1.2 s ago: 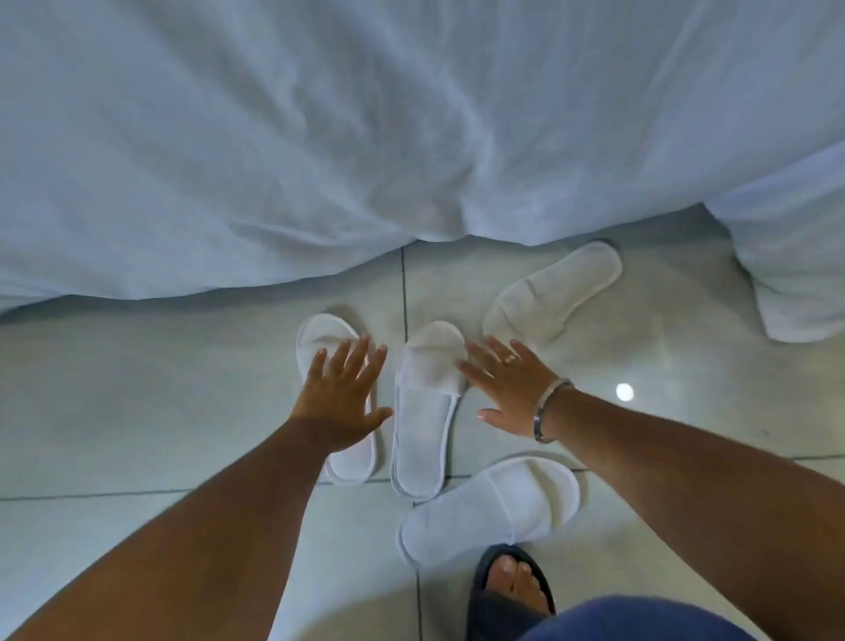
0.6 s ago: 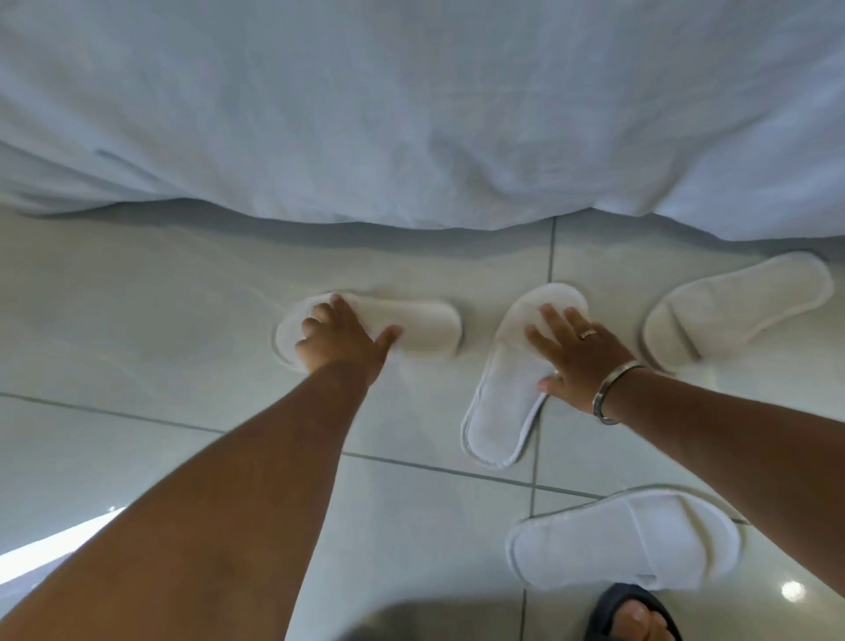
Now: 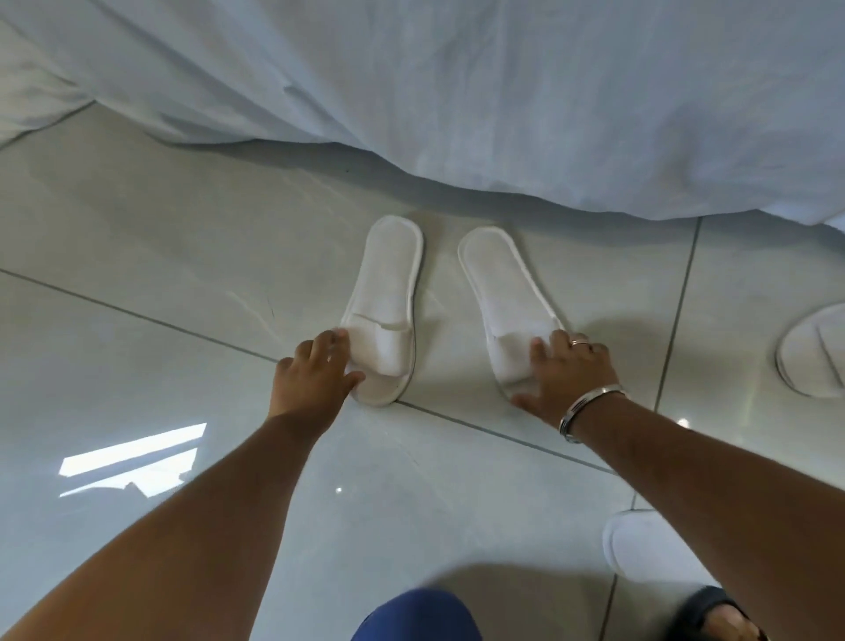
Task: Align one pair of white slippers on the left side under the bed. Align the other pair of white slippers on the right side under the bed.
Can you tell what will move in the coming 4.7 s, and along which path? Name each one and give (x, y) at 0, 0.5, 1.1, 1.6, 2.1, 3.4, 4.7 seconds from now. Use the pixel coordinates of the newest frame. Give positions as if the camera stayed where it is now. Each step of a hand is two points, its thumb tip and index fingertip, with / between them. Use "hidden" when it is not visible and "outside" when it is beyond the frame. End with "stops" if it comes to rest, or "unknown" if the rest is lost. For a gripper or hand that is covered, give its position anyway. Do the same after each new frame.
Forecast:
white slipper: (383, 309) (378, 298) (365, 294) stops
white slipper: (512, 311) (448, 314) (434, 301) stops
white slipper: (816, 350) (816, 350) (816, 350) (816, 350) outside outside outside
white slipper: (660, 549) (660, 549) (660, 549) (660, 549) (660, 549) (707, 396) (702, 385)
left hand: (355, 383)/(335, 340) (370, 358)/(365, 306) (365, 349)/(356, 301) (498, 366)/(482, 296) (737, 558)/(781, 516) (773, 410)/(782, 345) (733, 451)/(678, 366)
right hand: (511, 393)/(538, 340) (447, 400)/(440, 344) (439, 383)/(426, 326) (604, 396)/(587, 324) (839, 375)/outside outside (793, 331)/(807, 326)

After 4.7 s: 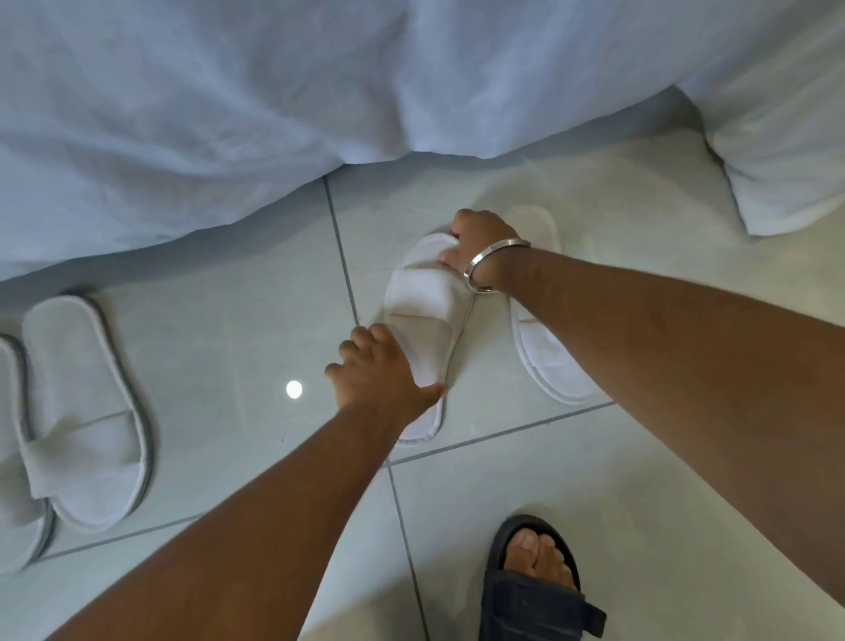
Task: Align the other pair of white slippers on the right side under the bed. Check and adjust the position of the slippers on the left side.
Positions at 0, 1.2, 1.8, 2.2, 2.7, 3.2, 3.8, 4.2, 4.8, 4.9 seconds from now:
white slipper: (11, 463) (11, 463) (11, 463) (11, 463) (11, 463) (11, 463) outside outside outside outside
white slipper: (84, 412) (84, 412) (84, 412) (84, 412) (84, 412) (84, 412) (85, 402) (59, 403) (37, 434) (29, 436)
white slipper: (548, 317) (625, 280) (619, 285) (628, 280) (631, 287) (611, 283) stops
white slipper: (422, 333) (563, 307) (577, 320) (584, 312) (588, 305) (516, 312) stops
left hand: (446, 389)/(371, 336) (568, 362)/(542, 281) (558, 386)/(561, 290) (566, 377)/(559, 281) (565, 369)/(559, 274) (332, 377)/(314, 302) outside outside outside outside
right hand: (443, 253)/(460, 240) (629, 345)/(645, 304) (616, 348)/(619, 314) (619, 344)/(624, 309) (622, 349)/(627, 312) (463, 331)/(460, 274) (102, 503)/(79, 442) (81, 499)/(54, 437) (79, 512)/(48, 457) (74, 510)/(43, 457)

